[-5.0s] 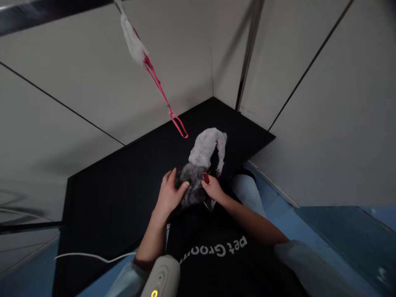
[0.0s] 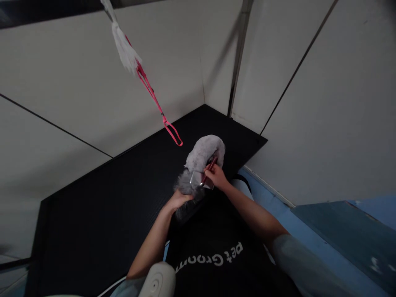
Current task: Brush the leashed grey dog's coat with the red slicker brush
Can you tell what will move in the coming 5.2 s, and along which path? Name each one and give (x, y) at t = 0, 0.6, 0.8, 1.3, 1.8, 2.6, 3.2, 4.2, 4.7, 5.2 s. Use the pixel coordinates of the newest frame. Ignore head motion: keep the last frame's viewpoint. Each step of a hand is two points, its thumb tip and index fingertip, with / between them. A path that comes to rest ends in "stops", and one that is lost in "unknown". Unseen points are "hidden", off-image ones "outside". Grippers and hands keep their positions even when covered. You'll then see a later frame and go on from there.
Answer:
red slicker brush: (204, 175) (209, 177) (207, 179) (205, 184) (203, 177) (207, 163) (208, 169) (211, 170) (201, 171) (201, 170)
left hand: (195, 197)/(194, 182) (197, 196)/(196, 185) (197, 196)/(196, 184) (197, 196)/(196, 185) (196, 196)/(196, 184) (192, 197)/(194, 186) (191, 197)/(194, 185) (191, 191)/(191, 189) (197, 192)/(196, 180) (194, 189)/(193, 176)
right hand: (205, 170)/(208, 168) (208, 174)/(210, 171) (209, 175)/(211, 172) (211, 176)/(213, 173) (205, 173)/(206, 170) (205, 167)/(207, 164) (208, 170)/(209, 168) (213, 169)/(215, 168) (205, 165)/(208, 163) (202, 167)/(204, 164)

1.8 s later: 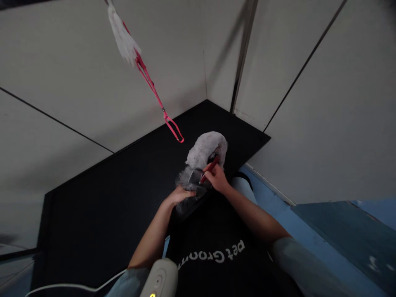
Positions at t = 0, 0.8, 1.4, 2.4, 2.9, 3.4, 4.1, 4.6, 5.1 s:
red slicker brush: (204, 174) (208, 161) (208, 167) (211, 168) (202, 169) (201, 167) (202, 163) (199, 173) (205, 171)
left hand: (196, 194)/(196, 182) (192, 194)/(194, 183) (191, 194)/(194, 183) (191, 189)/(191, 186) (198, 189)/(196, 177) (194, 187)/(193, 174) (190, 182)/(188, 167) (193, 185)/(192, 170) (194, 186)/(193, 174)
right hand: (205, 170)/(207, 167) (205, 164)/(207, 161) (208, 167)/(209, 165) (213, 167)/(215, 165) (205, 162)/(208, 160) (203, 164)/(204, 161) (203, 160)/(206, 158) (206, 164)/(208, 163) (211, 167)/(213, 166)

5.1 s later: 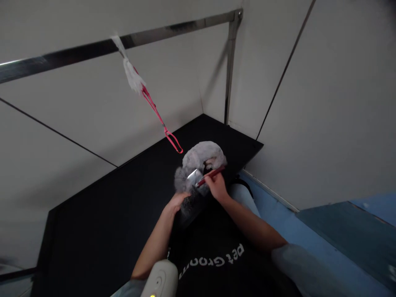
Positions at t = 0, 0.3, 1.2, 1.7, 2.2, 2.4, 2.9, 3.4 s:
red slicker brush: (203, 177) (202, 180) (200, 176) (195, 177) (198, 175) (204, 172) (208, 178) (189, 183)
small grey dog: (194, 165) (195, 164) (194, 162) (190, 163) (190, 170) (192, 176) (189, 173) (182, 172)
left hand: (193, 193)/(192, 182) (193, 193)/(193, 184) (195, 187)/(190, 177) (191, 186)/(184, 172) (192, 194)/(188, 187) (196, 199)/(193, 193) (192, 194)/(185, 186) (189, 195)/(183, 188)
right hand: (208, 173)/(210, 172) (208, 173)/(211, 172) (203, 169)/(205, 167) (198, 170)/(199, 166) (197, 175)/(198, 171) (199, 177)/(200, 174) (204, 179)/(206, 176) (193, 178)/(193, 174)

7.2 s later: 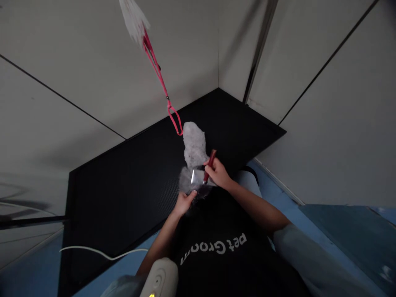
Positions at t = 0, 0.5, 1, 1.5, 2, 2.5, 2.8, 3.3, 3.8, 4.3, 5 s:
red slicker brush: (205, 172) (202, 178) (211, 160) (209, 163) (201, 169) (208, 156) (208, 160) (210, 158) (210, 160) (201, 169) (213, 156)
right hand: (205, 168)/(206, 165) (202, 174)/(202, 170) (207, 162)/(210, 159) (211, 159)/(212, 155) (203, 161)/(204, 158) (206, 158)/(207, 155) (205, 160)/(207, 157) (207, 159)/(208, 156) (210, 156)/(212, 155) (203, 162)/(205, 158) (211, 155)/(214, 152)

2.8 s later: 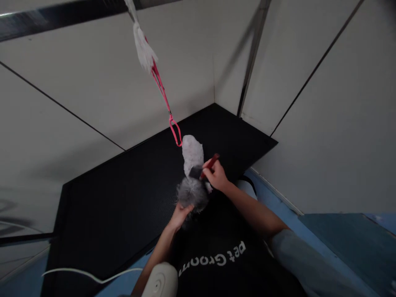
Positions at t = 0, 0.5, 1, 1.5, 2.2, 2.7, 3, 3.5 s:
red slicker brush: (204, 169) (206, 167) (206, 169) (198, 179) (210, 165) (203, 176) (205, 175) (208, 172)
left hand: (195, 203)/(193, 198) (193, 204)/(192, 198) (191, 204)/(190, 198) (192, 203)/(191, 196) (196, 203)/(193, 195) (196, 203)/(194, 195) (196, 202)/(193, 194) (194, 199)/(190, 185)
right hand: (202, 169)/(203, 166) (204, 168)/(205, 165) (206, 165)/(208, 164) (200, 171)/(202, 167) (208, 164)/(210, 161) (205, 170)/(208, 167) (206, 169)/(208, 166) (209, 170)/(211, 166)

